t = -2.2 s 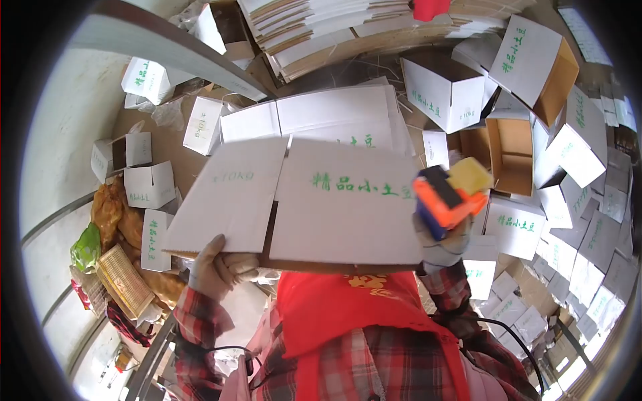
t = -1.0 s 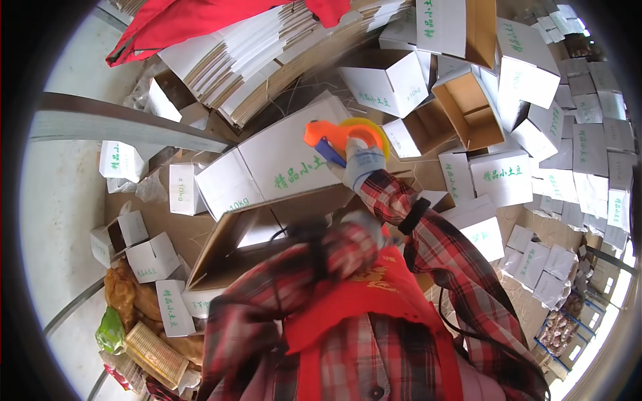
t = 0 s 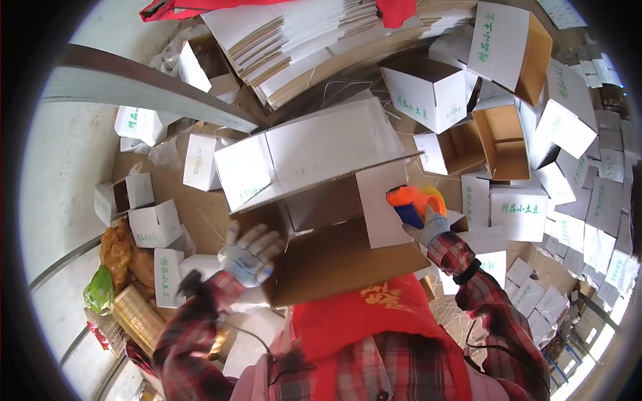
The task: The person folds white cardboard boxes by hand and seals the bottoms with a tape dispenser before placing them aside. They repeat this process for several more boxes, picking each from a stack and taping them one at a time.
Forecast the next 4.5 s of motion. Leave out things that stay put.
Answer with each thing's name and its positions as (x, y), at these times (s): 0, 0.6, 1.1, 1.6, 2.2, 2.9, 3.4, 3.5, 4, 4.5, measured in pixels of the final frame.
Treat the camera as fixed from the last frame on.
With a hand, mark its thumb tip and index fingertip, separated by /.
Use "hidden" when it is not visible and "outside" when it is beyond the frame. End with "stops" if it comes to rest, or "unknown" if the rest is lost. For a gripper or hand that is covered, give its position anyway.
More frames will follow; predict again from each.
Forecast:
orange and blue tape dispenser: (414, 205) (460, 133) (393, 156) (360, 177) (335, 224) (325, 222) (320, 224) (328, 224) (441, 200) (428, 211)
white cardboard box: (326, 229) (337, 226) (331, 214) (330, 208) (313, 207) (321, 207) (325, 201) (332, 200) (351, 203) (409, 217)
left hand: (282, 260)/(286, 238) (360, 231)/(378, 213) (300, 261)/(293, 238) (284, 181)/(271, 163) (294, 219)/(311, 216) (269, 202)/(267, 205) (265, 200)/(245, 193) (278, 197)/(251, 188) (282, 192)/(256, 184) (369, 191)/(348, 167)
right hand: (406, 227)/(427, 208) (442, 138)/(449, 133) (381, 178)/(403, 153) (361, 201)/(363, 179) (342, 244)/(340, 222) (327, 239)/(334, 216) (322, 238)/(339, 217) (338, 237)/(352, 215) (446, 217)/(446, 205) (455, 265)/(457, 263)

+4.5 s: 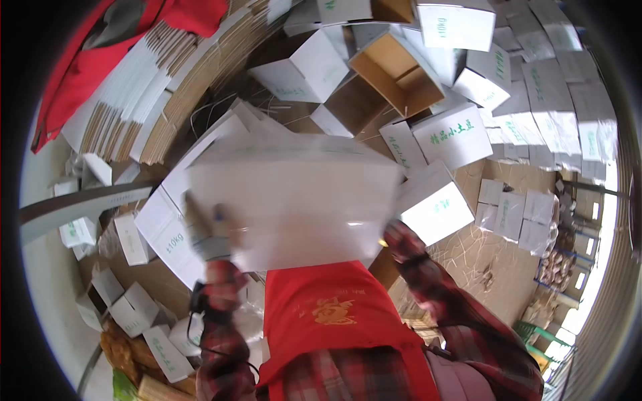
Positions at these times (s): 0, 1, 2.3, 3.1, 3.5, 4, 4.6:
orange and blue tape dispenser: (316, 189) (306, 220) (334, 194) (318, 209) (312, 198) (319, 201) (350, 135)
white cardboard box: (296, 206) (392, 146) stops
white cardboard box: (181, 206) (205, 203) (224, 221) (228, 207) (217, 207) (234, 222) (248, 221)
left hand: (217, 207)/(187, 197) (227, 246)/(234, 242) (274, 178)/(280, 183) (155, 277)/(155, 256) (143, 239)/(131, 211) (176, 278)/(159, 246) (257, 232)/(274, 215)
right hand: (384, 228)/(388, 224) (299, 241)/(317, 221) (318, 211)/(337, 199) (299, 236)/(320, 209) (290, 217)/(319, 197) (303, 210)/(317, 204) (331, 138)/(344, 138)

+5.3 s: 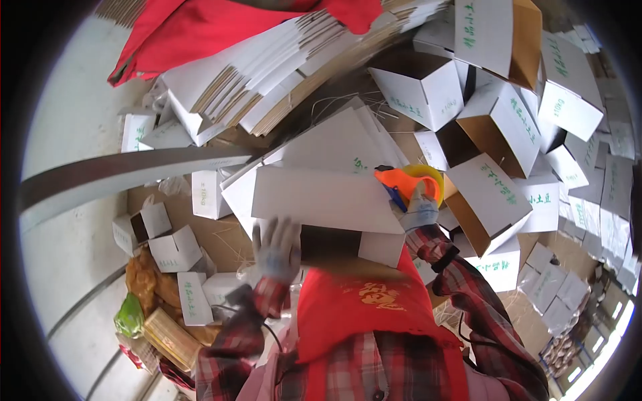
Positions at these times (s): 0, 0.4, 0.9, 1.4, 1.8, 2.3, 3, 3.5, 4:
orange and blue tape dispenser: (409, 185) (374, 195) (332, 242) (340, 243) (342, 240) (362, 244) (418, 232) (426, 362) (446, 266)
white cardboard box: (329, 221) (325, 217) (312, 214) (312, 214) (328, 215) (333, 219) (348, 213) (519, 342) (485, 318)
white cardboard box: (316, 150) (316, 150) (316, 150) (316, 150) (316, 150) (316, 150) (316, 150) (316, 150) (305, 181)
left hand: (297, 241)/(291, 217) (299, 191)/(287, 169) (301, 227)/(312, 237) (235, 202)/(239, 204) (272, 206)/(261, 195) (284, 201)/(259, 187) (278, 186)/(261, 174) (510, 348)/(529, 345) (344, 234)/(345, 231)
right hand: (392, 203)/(419, 180) (369, 215)/(375, 197) (339, 260)/(338, 236) (343, 258)/(345, 235) (338, 250)/(349, 231) (372, 255)/(382, 239) (415, 262)/(420, 257) (443, 345)/(438, 345) (439, 272)/(443, 267)

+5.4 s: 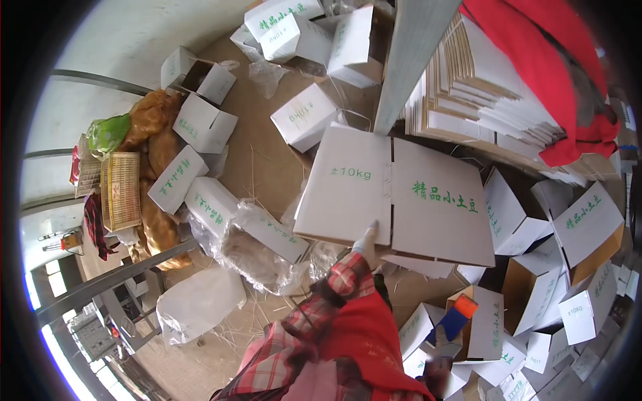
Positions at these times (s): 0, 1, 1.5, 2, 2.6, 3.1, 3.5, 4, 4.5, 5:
orange and blue tape dispenser: (457, 317) (476, 324) (470, 298) (513, 351) (473, 292) (469, 296) (516, 221) (471, 251) (405, 284) (406, 289)
white cardboard box: (393, 195) (391, 222) (383, 214) (384, 177) (389, 264) (398, 269) (400, 265) (396, 256) (413, 249) (415, 242)
left hand: (377, 225)/(384, 225) (441, 262)/(429, 232) (427, 340)/(421, 308) (454, 280)/(451, 272) (406, 288)/(409, 279) (420, 290)/(444, 287) (416, 282)/(437, 278) (402, 241)/(411, 218) (399, 226)/(403, 210) (386, 261)/(389, 260)
right hand: (438, 325)/(455, 318) (470, 318)/(473, 321) (461, 300)/(469, 297) (510, 348)/(510, 347) (454, 305)/(474, 295) (455, 306)/(471, 300) (502, 239)/(516, 230) (451, 267)/(475, 251) (406, 302)/(407, 290) (404, 305)/(406, 285)

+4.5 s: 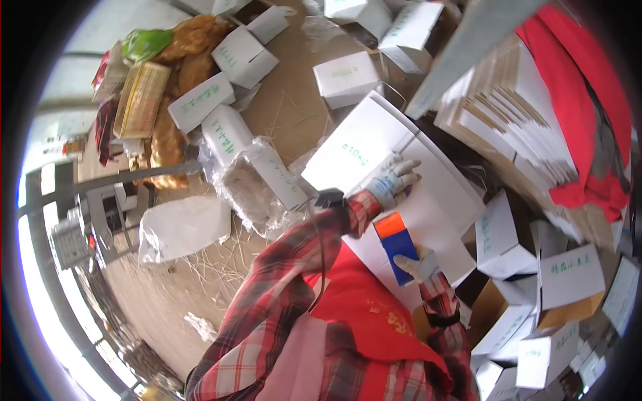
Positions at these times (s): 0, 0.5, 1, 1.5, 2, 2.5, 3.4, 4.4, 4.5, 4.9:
orange and blue tape dispenser: (398, 247) (397, 253) (399, 239) (397, 243) (402, 244) (467, 338) hidden hidden hidden (382, 312)
white cardboard box: (406, 231) (412, 225) (411, 226) (409, 229) (416, 243) (402, 240) (390, 257) (398, 222) (416, 212) (391, 192)
left hand: (409, 192)/(417, 179) (388, 219)/(389, 221) (380, 207)/(385, 204) (362, 172)/(357, 172) (383, 195)/(380, 174) (393, 200)/(384, 170) (390, 231)/(382, 208) (250, 216)/(248, 196) (251, 216)/(249, 194) (228, 192)/(222, 173)
right hand: (396, 263)/(398, 254) (392, 265)/(398, 250) (391, 252)/(404, 240) (393, 249)/(403, 239) (396, 251)/(409, 249) (463, 344)/(468, 339) (405, 351)/(413, 344) unknown

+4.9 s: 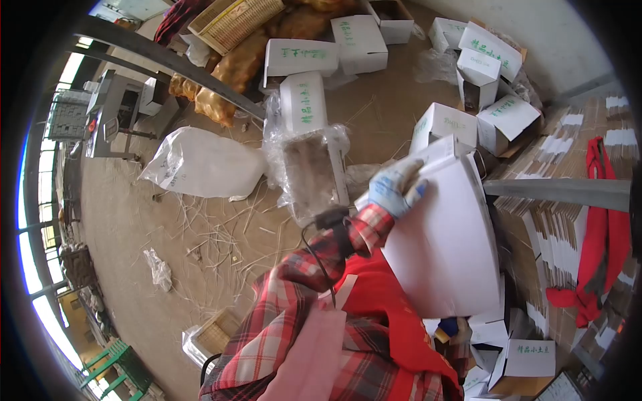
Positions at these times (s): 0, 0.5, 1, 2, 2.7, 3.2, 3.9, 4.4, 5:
orange and blue tape dispenser: (445, 329) (445, 306) (458, 329) (434, 346) (460, 366) (448, 310) (496, 311) (512, 311) (478, 362)
white cardboard box: (439, 236) (422, 194) (413, 234) (446, 396) stops
white cardboard box: (431, 203) (431, 203) (431, 203) (405, 214) (413, 224) (425, 190) (443, 186) (412, 214) (388, 221)
left hand: (422, 183)/(418, 161) (371, 140)/(368, 119) (479, 182)/(471, 173) (428, 262)/(422, 258) (443, 230)/(437, 236) (491, 270)/(514, 258) (506, 294)/(518, 290) (437, 315)/(436, 298) (472, 300)/(459, 304)
right hand: (464, 313)/(459, 305) (454, 289)/(446, 284) (460, 324)/(453, 323) (431, 344)/(429, 343) (462, 357)/(457, 361) (454, 303)/(447, 308) (485, 306)/(490, 316) (505, 305)/(502, 313) (474, 363)/(470, 362)

